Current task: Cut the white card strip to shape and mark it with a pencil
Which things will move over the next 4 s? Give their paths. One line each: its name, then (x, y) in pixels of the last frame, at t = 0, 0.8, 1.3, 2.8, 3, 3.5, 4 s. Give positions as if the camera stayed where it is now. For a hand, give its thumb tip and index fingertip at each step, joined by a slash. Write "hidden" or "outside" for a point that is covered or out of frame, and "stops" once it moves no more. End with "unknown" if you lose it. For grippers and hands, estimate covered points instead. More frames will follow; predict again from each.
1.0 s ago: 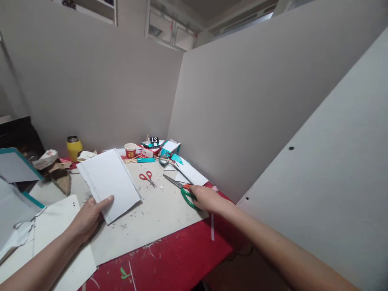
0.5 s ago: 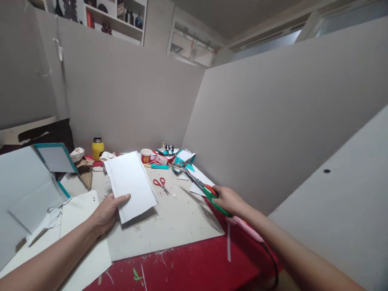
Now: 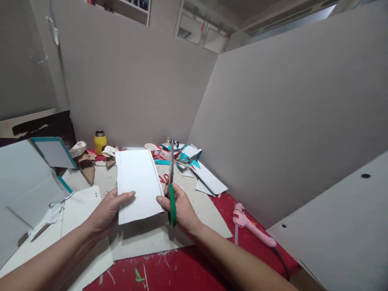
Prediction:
white card strip: (139, 185) (124, 176) (98, 159) (122, 160) stops
large scissors with green and orange handles: (172, 188) (178, 190) (165, 213) hidden (166, 212) (166, 213) (165, 208)
left hand: (137, 192)/(141, 186) (146, 206)/(151, 230) (129, 186)/(136, 200) (148, 180)/(153, 193) stops
right hand: (156, 196)/(166, 194) (153, 195)/(163, 197) (163, 235)/(155, 224) unknown

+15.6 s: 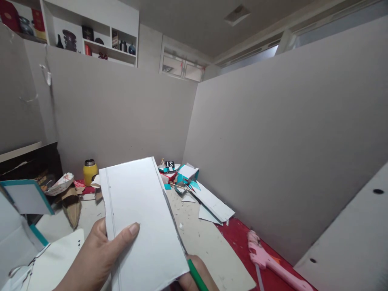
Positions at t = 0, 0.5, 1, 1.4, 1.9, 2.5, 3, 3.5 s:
white card strip: (142, 224) (137, 227) (135, 232) (136, 233) (137, 233) (137, 233) stops
left hand: (142, 222)/(143, 213) (126, 211)/(126, 196) (132, 212)/(125, 196) (134, 213)/(128, 196) (133, 212)/(127, 196) (134, 212)/(128, 196) (135, 215)/(130, 202) (135, 215)/(127, 198)

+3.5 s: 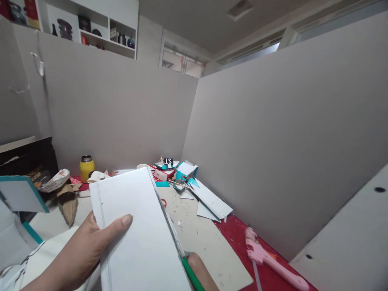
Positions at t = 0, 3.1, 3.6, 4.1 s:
white card strip: (137, 234) (151, 246) (154, 248) (156, 257)
large scissors with green and orange handles: (183, 256) (190, 256) (189, 252) (191, 233)
left hand: (134, 213)/(125, 195) (148, 231)/(147, 219) (152, 237)/(150, 222) (153, 252)/(156, 228)
right hand: (162, 280)/(158, 281) (164, 260)/(162, 273) (166, 258)/(161, 262) (179, 231)/(177, 260)

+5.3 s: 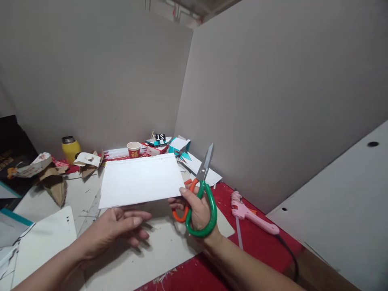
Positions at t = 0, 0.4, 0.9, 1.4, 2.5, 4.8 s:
white card strip: (142, 181) (130, 177) (149, 184) (140, 189) (139, 194) (82, 167)
large scissors with green and orange handles: (199, 189) (189, 200) (196, 200) (192, 208) (194, 204) (151, 239)
left hand: (143, 214)/(149, 215) (134, 200)/(137, 212) (123, 189)/(128, 198) (133, 199)/(141, 202) (136, 207)/(144, 201) (114, 198)/(122, 205)
right hand: (175, 188)/(176, 191) (169, 203)/(165, 219) (172, 203)/(176, 211) (168, 212)/(166, 210) (169, 209)/(166, 210) (153, 270)/(141, 255)

